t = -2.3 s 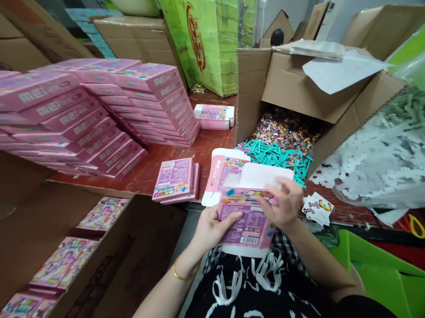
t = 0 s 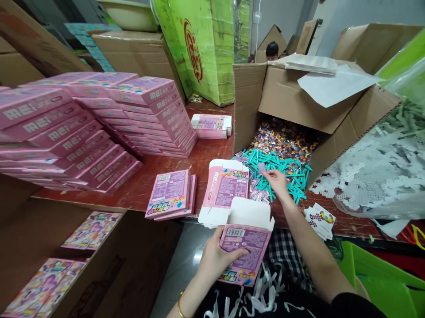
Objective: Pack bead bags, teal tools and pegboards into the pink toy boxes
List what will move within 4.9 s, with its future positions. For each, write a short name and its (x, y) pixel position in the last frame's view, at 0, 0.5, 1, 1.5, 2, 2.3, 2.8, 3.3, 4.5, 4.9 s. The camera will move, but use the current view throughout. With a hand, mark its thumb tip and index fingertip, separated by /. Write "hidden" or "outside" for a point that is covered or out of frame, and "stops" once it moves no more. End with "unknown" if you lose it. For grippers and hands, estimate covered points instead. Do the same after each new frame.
pink toy box: (243, 250) (222, 212) (218, 197) (224, 197) (224, 197) (224, 197) (224, 197) (224, 197) (224, 197) (230, 203)
bag of colorful beads: hidden (272, 153) (274, 157) (280, 247) (269, 225) (272, 223) (277, 219) (264, 245) hidden hidden
pixel pattern card: (323, 216) (323, 216) (323, 216) (323, 216) (325, 202) (351, 165) (309, 210) (269, 223) (249, 213) (233, 166)
white pegboard: hidden hidden hidden hidden hidden (346, 177) (307, 220) (275, 241) (254, 231) (233, 179)
teal T-shaped tool: hidden hidden hidden hidden hidden hidden hidden (275, 178) (251, 198) (236, 161)
left hand: (246, 251)/(234, 235) (221, 196)/(209, 186) (256, 212)/(257, 190) (289, 249)/(284, 248) (274, 225)/(267, 224) unknown
right hand: (261, 174)/(263, 178) (271, 151)/(268, 150) (286, 164)/(276, 162) (314, 209)/(321, 202) (330, 197)/(333, 199) (358, 161)/(355, 164) (314, 203)/(313, 199) (267, 179)/(273, 180) (247, 206)/(247, 196) (234, 160)/(238, 159)

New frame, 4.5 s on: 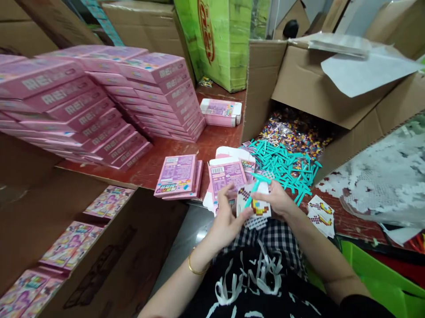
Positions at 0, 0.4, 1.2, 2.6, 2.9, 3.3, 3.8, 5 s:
pink toy box: (227, 183) (234, 190) (253, 196) (262, 252) (263, 248) (262, 248) (257, 249) (230, 247)
pixel pattern card: (253, 201) (241, 154) (289, 204) (280, 203) (285, 195) hidden hidden hidden
white pegboard: (256, 219) (239, 166) (288, 218) (282, 219) (287, 213) hidden hidden hidden
teal T-shaped tool: (256, 187) (244, 149) (292, 195) (277, 192) (283, 187) (267, 206) hidden hidden
left hand: (245, 207)/(232, 184) (228, 185)/(209, 172) (248, 203)/(237, 188) (261, 233)/(257, 219) (265, 227)/(259, 220) (262, 221)/(256, 217) (250, 223)/(243, 214) (231, 247)/(215, 214)
right hand: (252, 195)/(252, 185) (242, 148)/(246, 147) (295, 191)/(292, 186) (278, 195)/(281, 174) (282, 195)/(283, 172) (277, 208)/(274, 205) (272, 218)/(271, 203) (273, 237)/(275, 216)

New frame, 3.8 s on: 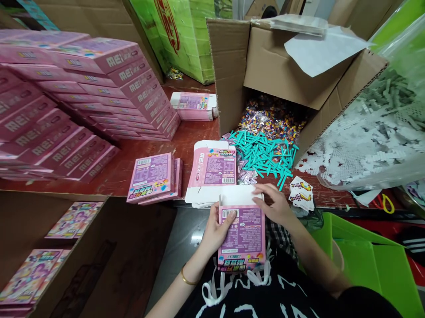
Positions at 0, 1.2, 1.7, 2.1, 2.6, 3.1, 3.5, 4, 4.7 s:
pink toy box: (241, 234) (214, 237) (143, 168) (140, 170) stops
pink toy box: (214, 169) (214, 169) (214, 169) (214, 169) (208, 175) (248, 225) (252, 236) (258, 240) (259, 257)
left hand: (233, 212)/(226, 204) (214, 237)/(194, 209) (139, 157)/(134, 162) (185, 177)/(180, 163) (214, 185)/(191, 167) (244, 218)/(242, 203) (251, 207)/(243, 203) (258, 212)/(253, 209) (248, 241)/(250, 227)
right hand: (252, 202)/(251, 189) (252, 219)/(251, 199) unknown

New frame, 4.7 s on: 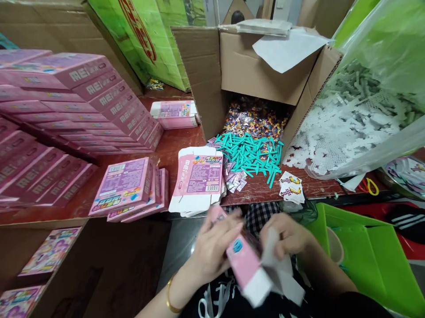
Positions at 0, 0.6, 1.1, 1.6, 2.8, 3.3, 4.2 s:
pink toy box: (247, 259) (227, 227) (201, 207) (187, 194) (191, 185) stops
bag of colorful beads: hidden hidden hidden (234, 125) (255, 195) (264, 193) (263, 207)
left hand: (236, 244)/(235, 230) (223, 241)/(210, 222) (205, 207)/(193, 207) (183, 185)/(166, 184) (245, 202)/(242, 202) (259, 206)/(253, 205) (266, 217)/(267, 215)
right hand: (275, 259)/(268, 257) (237, 167)/(239, 170) (234, 163)/(236, 161) (233, 116)/(233, 120) (266, 184)/(265, 190) (281, 178)/(272, 182) (269, 190)/(271, 190)

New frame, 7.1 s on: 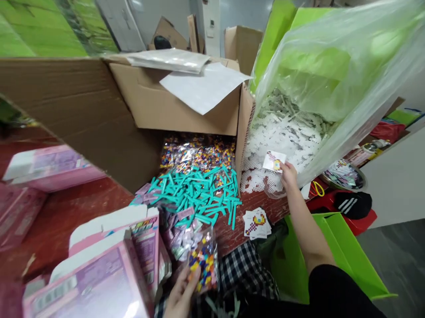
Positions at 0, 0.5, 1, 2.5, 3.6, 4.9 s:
pink toy box: (90, 287) (90, 287) (90, 287) (94, 315) outside outside
bag of colorful beads: hidden (219, 287) (197, 300) hidden hidden hidden
pixel pattern card: (274, 162) (207, 265) (175, 279) (64, 241) outside hidden
white pegboard: (272, 175) (214, 292) (188, 308) (111, 237) hidden hidden
teal T-shaped tool: hidden hidden (216, 206) (110, 217) outside hidden
right hand: (279, 161)/(282, 161) (220, 252)/(224, 248) (213, 206)/(214, 204) (96, 226)/(124, 197) outside outside

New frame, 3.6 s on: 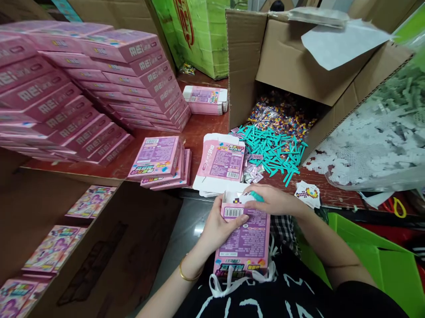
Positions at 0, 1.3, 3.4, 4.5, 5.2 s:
pink toy box: (243, 236) (246, 228) (147, 152) stops
pink toy box: (222, 163) (222, 163) (222, 163) (254, 228) (261, 230)
left hand: (244, 215)/(231, 197) (239, 201)/(229, 198) (220, 174)/(211, 155) (254, 200)/(248, 200) (258, 194)/(256, 193)
right hand: (246, 199)/(244, 190) (261, 205)/(259, 200) (229, 133)/(228, 130) (269, 199)/(267, 200) (279, 199)/(275, 196)

